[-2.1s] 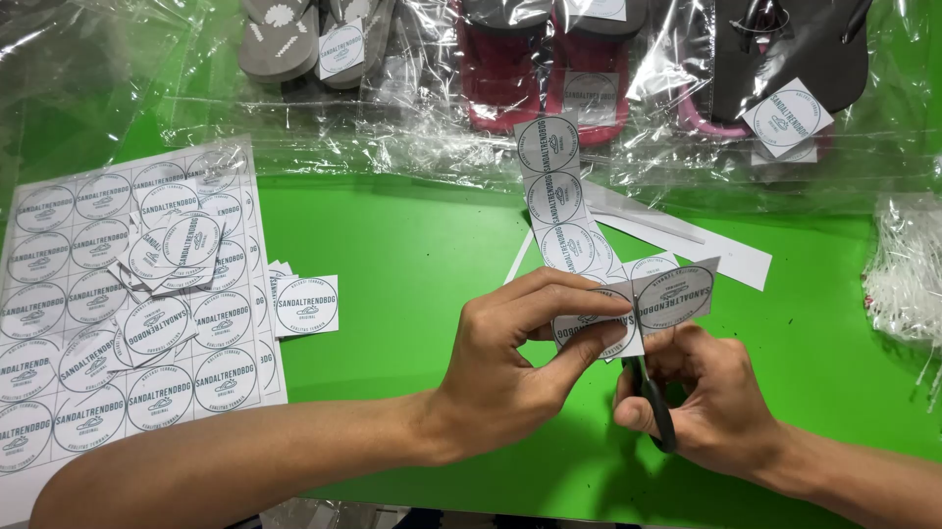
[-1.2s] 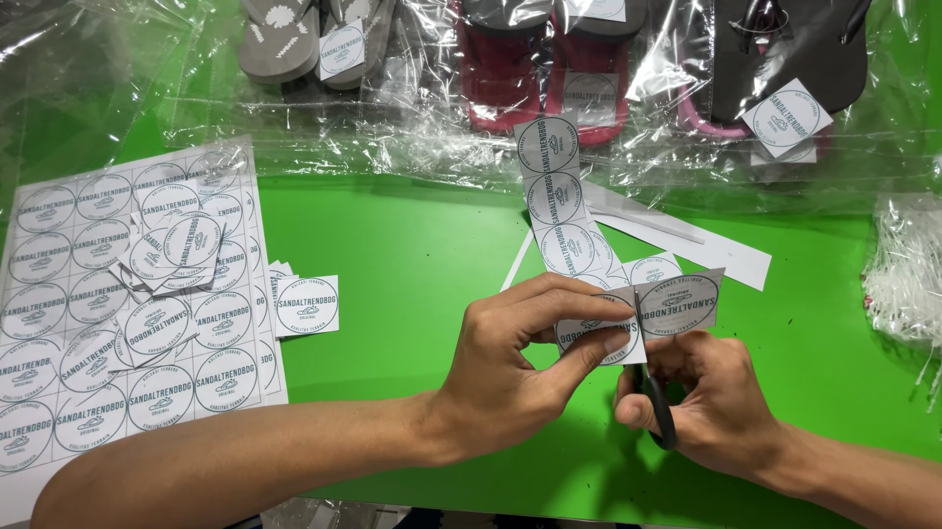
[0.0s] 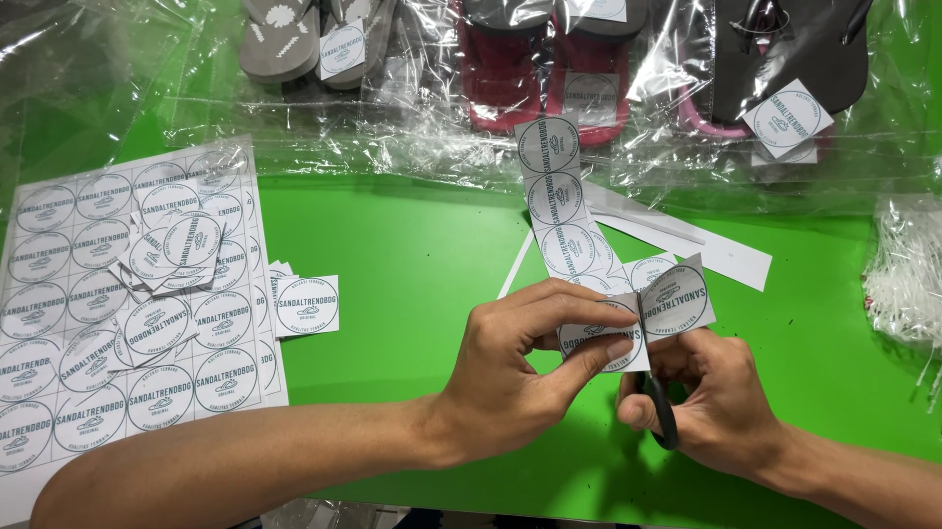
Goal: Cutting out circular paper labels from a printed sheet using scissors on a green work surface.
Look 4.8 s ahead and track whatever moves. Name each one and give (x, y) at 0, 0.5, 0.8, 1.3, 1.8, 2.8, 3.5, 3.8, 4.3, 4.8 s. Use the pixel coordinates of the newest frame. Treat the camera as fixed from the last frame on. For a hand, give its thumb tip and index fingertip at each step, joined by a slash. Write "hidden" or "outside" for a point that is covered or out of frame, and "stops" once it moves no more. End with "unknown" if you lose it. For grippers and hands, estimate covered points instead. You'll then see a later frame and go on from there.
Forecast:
black-handled scissors: (651, 382) (648, 374) (688, 346) (750, 267) (758, 260) (765, 249) (705, 304) (695, 309) (696, 361) (691, 353)
strip of round logo labels: (562, 220) (562, 220) (562, 220) (562, 220) (562, 220) (562, 220) (557, 223) (580, 245) (560, 338) (566, 273)
square paper label with round logo: (676, 300) (657, 306) (662, 284) (686, 264) (686, 243) stops
square paper label with round logo: (603, 335) (603, 334) (609, 315) (606, 292) (608, 299) (617, 316) stops
left hand: (627, 346)/(632, 322) (626, 345)/(631, 321) (591, 318)/(629, 291) (588, 322)/(592, 298) (611, 380)/(619, 312) (538, 234)/(532, 181) (531, 216)/(462, 137) (550, 233)/(444, 123) (626, 362)/(633, 307) (579, 254)/(573, 258)
right hand: (621, 414)/(634, 373) (618, 408)/(625, 350) (643, 369)/(674, 321) (702, 280)/(748, 243) (717, 272)/(805, 225) (717, 248)/(784, 216) (657, 336)/(700, 278) (650, 337)/(691, 301) (656, 383)/(684, 334) (650, 385)/(679, 342)

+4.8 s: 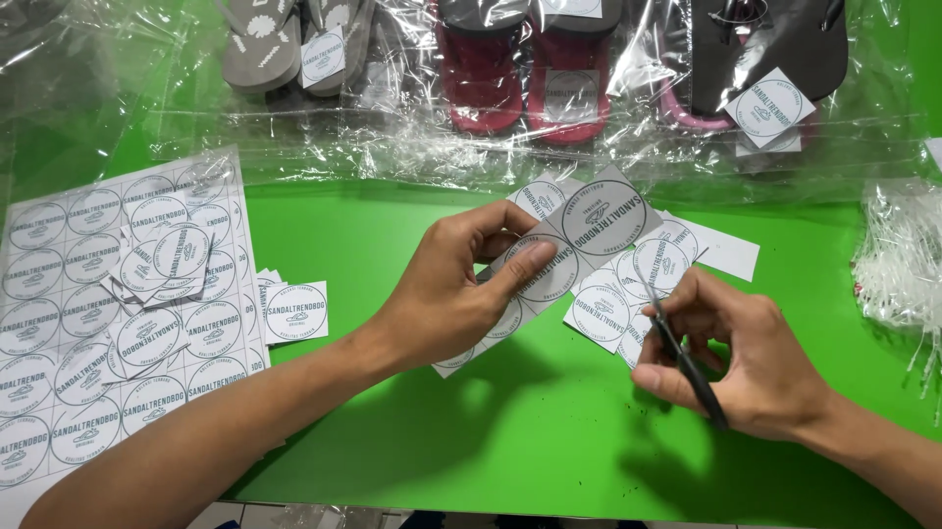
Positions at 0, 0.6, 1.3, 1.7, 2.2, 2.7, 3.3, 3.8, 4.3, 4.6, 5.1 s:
black-handled scissors: (676, 347) (658, 380) (655, 388) (653, 390) (652, 391) (646, 387) (640, 384) stops
strip of round logo labels: (542, 272) (566, 333) (553, 348) (545, 354) (541, 358) (538, 359) (533, 357) (532, 352) (529, 355) (530, 354) (537, 364)
left hand: (555, 253)/(551, 257) (587, 313)/(594, 323) (590, 333)/(590, 336) (589, 334)/(583, 347) (590, 335)/(564, 357) (585, 335)/(563, 359) (584, 333)/(554, 361) (580, 328)/(556, 358) (578, 328)/(543, 358) (578, 330)/(552, 359) (581, 329)/(556, 360)
right hand: (636, 380)/(664, 336) (621, 416)/(636, 362) (624, 426)/(625, 373) (622, 428)/(626, 376) (623, 429)/(628, 383) (620, 429)/(625, 374) (615, 429)/(629, 376) (613, 423)/(634, 376) (613, 425)/(634, 376) (611, 423)/(637, 376) (611, 423)/(631, 386)

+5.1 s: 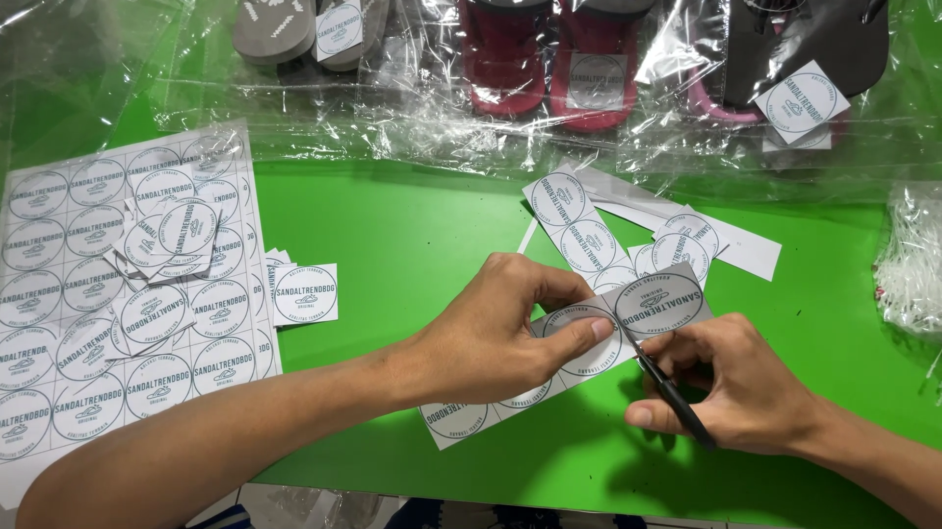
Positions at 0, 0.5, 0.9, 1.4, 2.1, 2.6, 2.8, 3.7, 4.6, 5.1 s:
black-handled scissors: (656, 376) (654, 375) (654, 371) (656, 377) (654, 375) (654, 377) (653, 377) (653, 375) (698, 341) (667, 371)
strip of round logo labels: (559, 357) (559, 359) (559, 357) (567, 361) (565, 361) (568, 369) (566, 369) (566, 370) (563, 283) (580, 314)
square paper label with round logo: hidden hidden hidden hidden hidden (657, 307) (655, 307) (653, 304) (647, 253) (644, 224)
left hand: (608, 323)/(580, 354) (609, 322)/(564, 352) (608, 312)/(598, 339) (613, 321)/(594, 354) (613, 322)/(592, 354) (617, 327)/(595, 359) (616, 326)/(594, 360) (618, 332)/(602, 361) (581, 263)/(581, 271) (603, 294)/(596, 302)
right hand: (626, 419)/(647, 382) (628, 417)/(644, 372) (630, 417)/(647, 363) (626, 419)/(649, 379) (627, 420)/(650, 378) (626, 419)/(650, 382) (626, 420)/(655, 385) (624, 416)/(651, 382) (652, 366)/(679, 329) (629, 406)/(654, 360)

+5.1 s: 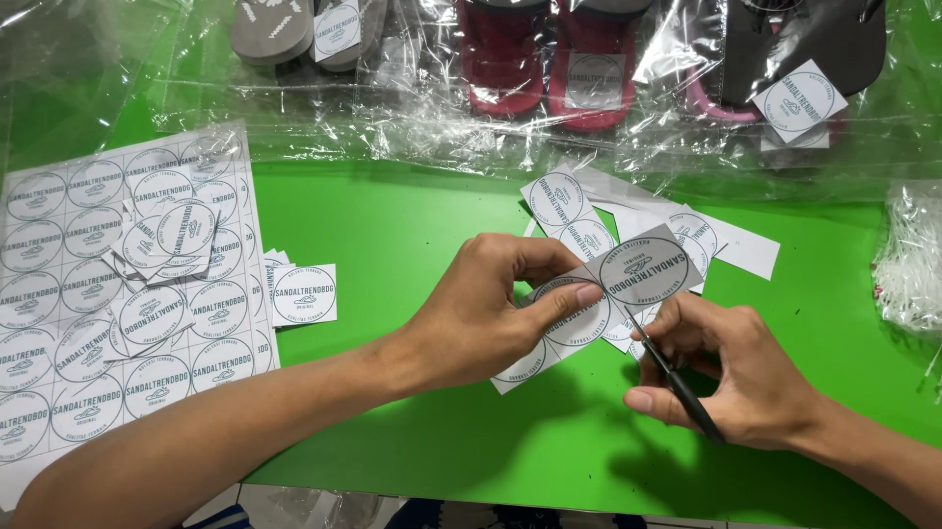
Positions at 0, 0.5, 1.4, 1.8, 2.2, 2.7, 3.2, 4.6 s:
strip of round logo labels: (578, 313) (583, 321) (583, 322) (583, 315) (585, 316) (581, 318) (580, 319) (588, 339)
left hand: (601, 293)/(594, 301) (604, 301)/(600, 313) (607, 302)/(600, 317) (609, 320)/(587, 325) (602, 311)/(556, 340) (596, 310)/(553, 343) (596, 312)/(559, 345) (602, 323)/(541, 348)

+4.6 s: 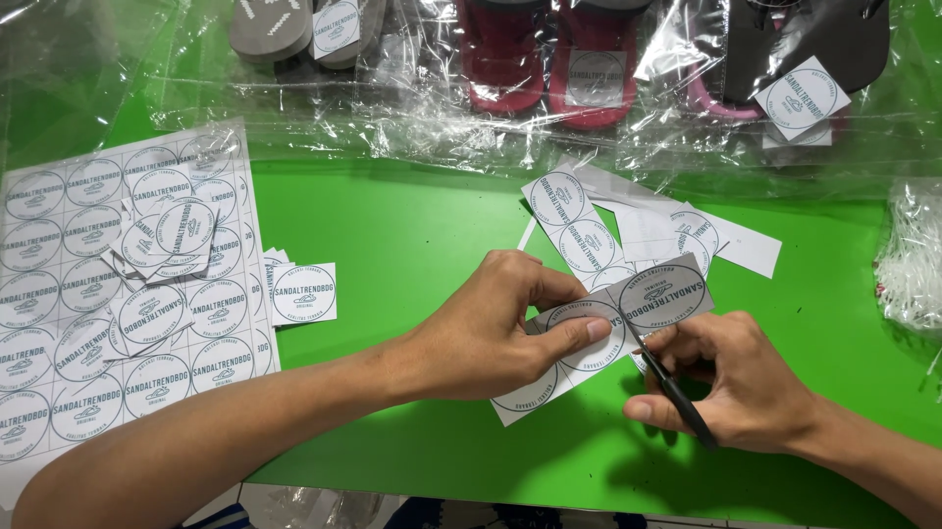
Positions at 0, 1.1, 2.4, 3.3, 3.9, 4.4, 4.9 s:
black-handled scissors: (659, 376) (655, 374) (653, 375) (670, 359) (719, 305) (664, 369) (664, 368)
strip of round logo labels: (589, 338) (590, 343) (593, 355) (570, 372) (592, 240) (622, 284) (622, 285)
square paper label with round logo: hidden (657, 301) (657, 308) (675, 287) (650, 304) hidden hidden
left hand: (603, 321)/(542, 347) (612, 322)/(561, 348) (615, 335)/(578, 365) (616, 337)/(587, 360) (582, 258)/(579, 264) (612, 301)/(609, 307) (613, 303)/(613, 308)
right hand: (628, 412)/(646, 365) (625, 412)/(644, 367) (621, 412)/(654, 384) (640, 398)/(643, 349) (672, 327)/(698, 290) (626, 403)/(645, 351) (629, 401)/(641, 349)

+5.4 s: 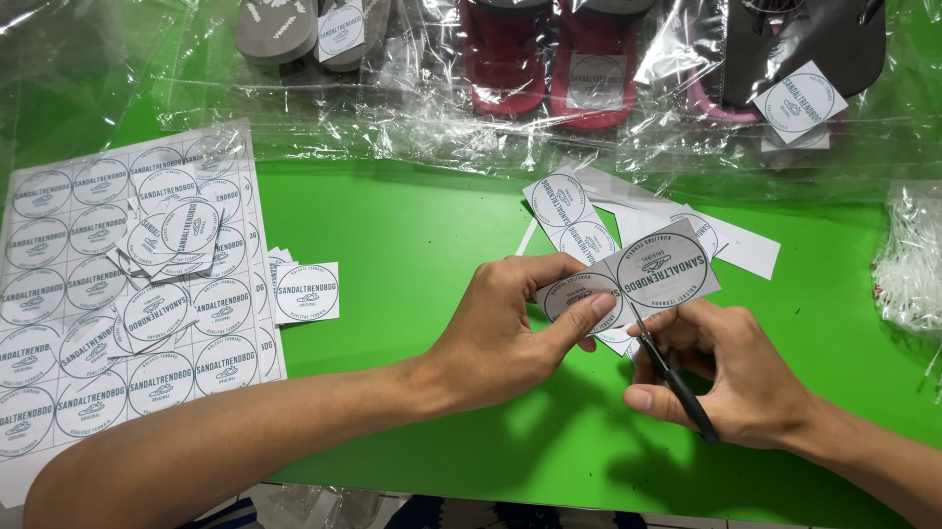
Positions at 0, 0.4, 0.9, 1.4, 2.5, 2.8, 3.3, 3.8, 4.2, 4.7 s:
black-handled scissors: (664, 369) (664, 370) (665, 371) (665, 371) (657, 372) (656, 372) (655, 369) (652, 366) (650, 362) (649, 356)
left hand: (612, 302)/(609, 308) (620, 306)/(611, 316) (624, 321)/(615, 316) (620, 319)/(616, 334) (626, 315)/(595, 260) (626, 315)/(597, 263) stops
right hand: (629, 399)/(639, 348) (628, 402)/(644, 352) (631, 404)/(642, 352) (630, 405)/(640, 352) (621, 398)/(617, 356) (620, 397)/(618, 352) (620, 396)/(620, 358) (620, 393)/(636, 353) stops

